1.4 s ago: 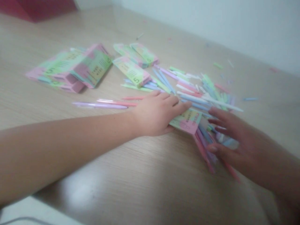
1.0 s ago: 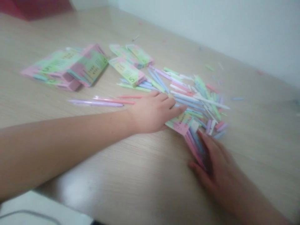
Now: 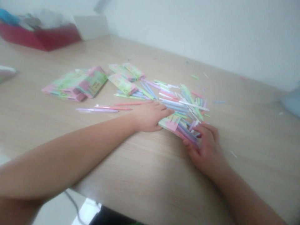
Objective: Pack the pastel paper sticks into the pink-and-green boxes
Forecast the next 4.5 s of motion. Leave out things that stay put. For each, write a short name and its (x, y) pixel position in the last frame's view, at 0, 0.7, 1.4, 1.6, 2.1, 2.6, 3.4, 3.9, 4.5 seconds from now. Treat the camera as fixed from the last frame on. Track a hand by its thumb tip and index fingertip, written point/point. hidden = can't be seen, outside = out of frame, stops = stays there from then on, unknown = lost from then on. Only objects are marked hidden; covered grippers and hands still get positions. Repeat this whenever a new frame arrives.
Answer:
pink-and-green box: (169, 122) (174, 129) (173, 122) (173, 123) (173, 123) (173, 123) (173, 123) (174, 127) (175, 126)
bunch of pastel sticks: (187, 134) (189, 136) (193, 131) (192, 131) (192, 131) (192, 132) (189, 134) (186, 135) hidden
left hand: (161, 126)/(173, 112) (165, 131)/(178, 117) (165, 126)/(177, 111) (165, 127)/(177, 111) (165, 127)/(177, 111) (164, 127)/(177, 111) (165, 127)/(177, 112) (165, 130)/(178, 115) (166, 129)/(178, 114)
right hand: (186, 141)/(191, 129) (191, 141)/(199, 120) (201, 139)/(204, 130) (206, 136)/(205, 131) (204, 136)/(205, 132) (209, 137)/(209, 132) (199, 141)/(195, 138) (189, 143)/(183, 138) (185, 145)/(182, 131)

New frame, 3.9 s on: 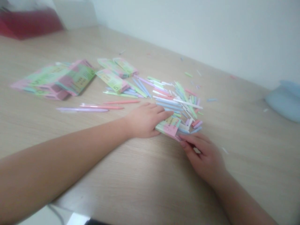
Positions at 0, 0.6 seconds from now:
right hand: (183, 142)/(178, 137) (179, 145)/(177, 130)

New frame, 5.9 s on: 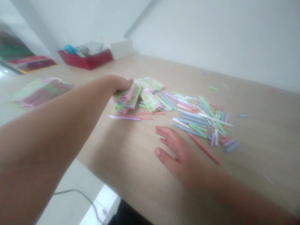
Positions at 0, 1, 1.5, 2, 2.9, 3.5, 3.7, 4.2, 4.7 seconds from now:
stack of pink-and-green boxes: (126, 98) (137, 84) (217, 136) (216, 146) (215, 158) (204, 128) (214, 140) (231, 148) (265, 164)
pink-and-green box: (150, 100) (150, 100) (150, 100) (152, 97) (172, 98) (171, 98) (172, 99) (197, 128) (190, 137)
left hand: (134, 79)/(126, 87) (147, 76)/(151, 84) (226, 114)/(210, 102) (166, 114)/(163, 108) (176, 118)/(181, 114) (175, 116)/(179, 111) (175, 118)/(181, 112) (180, 146)/(201, 135) (186, 147)/(187, 135)

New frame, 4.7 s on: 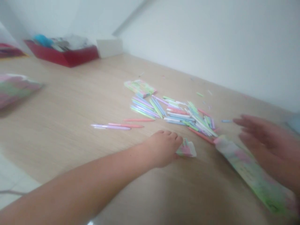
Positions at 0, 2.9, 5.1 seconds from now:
pair of pink-and-green boxes: (140, 88) (216, 180) hidden
bunch of purple and pink sticks: (114, 126) (114, 126) (103, 126)
right hand: (230, 129)/(228, 113) (221, 219)/(212, 191) (105, 129)/(110, 127)

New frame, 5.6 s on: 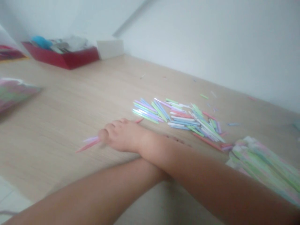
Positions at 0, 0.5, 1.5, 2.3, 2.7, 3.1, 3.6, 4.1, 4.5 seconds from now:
pink-and-green box: hidden hidden (164, 145) (183, 154) (185, 154) (184, 154) (185, 154) (186, 154) (184, 156)
bunch of purple and pink sticks: (97, 141) (152, 111) (152, 114) (168, 118) (179, 123) (179, 123) (178, 124) (163, 114) (159, 117)
right hand: (105, 135)/(105, 135) (152, 111)/(151, 113) (152, 115)/(153, 118) (166, 119)/(166, 122) (176, 125)/(175, 126) (177, 126)/(176, 128) (175, 125)/(176, 130) (163, 115)/(163, 118) (160, 117)/(160, 120)

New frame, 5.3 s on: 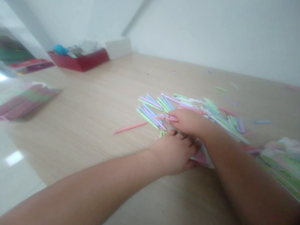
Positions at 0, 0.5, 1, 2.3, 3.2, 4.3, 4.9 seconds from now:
bunch of purple and pink sticks: (169, 117) (170, 119) (169, 118) (161, 120) (166, 114) (167, 116) (159, 118)
left hand: (199, 164)/(199, 145) (199, 163)/(200, 144) (197, 163)/(199, 145) (198, 163)/(195, 147) (198, 163)/(198, 146) (194, 165)/(197, 148) (194, 164)/(193, 150)
right hand: (171, 120)/(169, 122) (173, 122)/(169, 122) (170, 120)/(167, 120) (159, 122)/(162, 121) (169, 115)/(168, 116) (166, 119)/(171, 120) (160, 123)/(161, 123)

